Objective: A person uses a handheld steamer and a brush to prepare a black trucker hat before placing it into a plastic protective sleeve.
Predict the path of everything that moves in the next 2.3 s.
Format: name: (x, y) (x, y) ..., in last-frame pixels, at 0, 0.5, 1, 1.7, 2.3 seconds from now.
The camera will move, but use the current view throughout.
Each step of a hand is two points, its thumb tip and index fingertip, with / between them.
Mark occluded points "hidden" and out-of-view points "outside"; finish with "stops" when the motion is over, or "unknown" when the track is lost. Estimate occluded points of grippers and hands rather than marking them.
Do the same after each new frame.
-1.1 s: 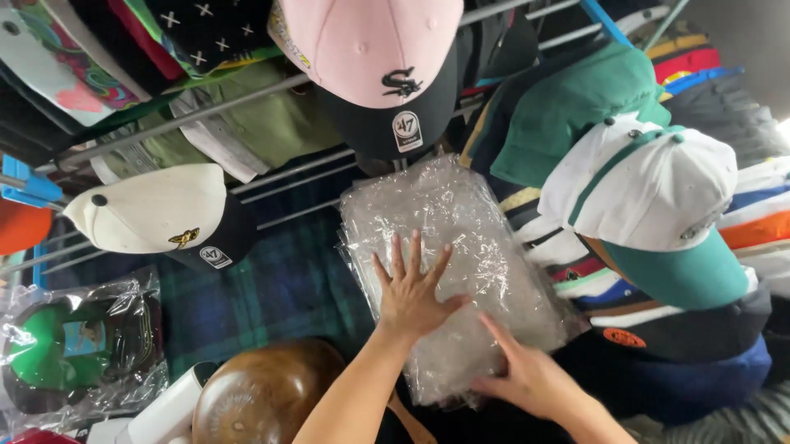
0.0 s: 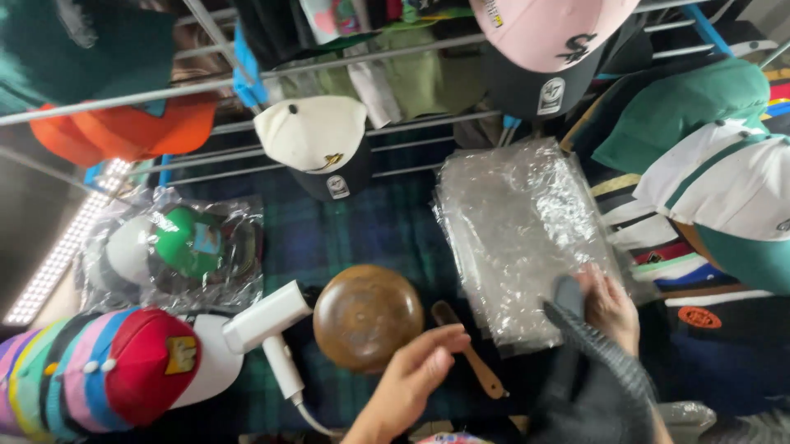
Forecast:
black trucker hat: (595, 376) (450, 373) (386, 393) (373, 344) (383, 336)
left hand: (448, 349)/(466, 329) (403, 413)/(401, 401) (322, 365)/(335, 353) (348, 278)/(350, 265) (326, 357)/(330, 342)
right hand: (603, 284)/(587, 266) (478, 321)/(480, 289) (454, 331)/(448, 299) (391, 278)/(385, 268) (444, 334)/(439, 335)

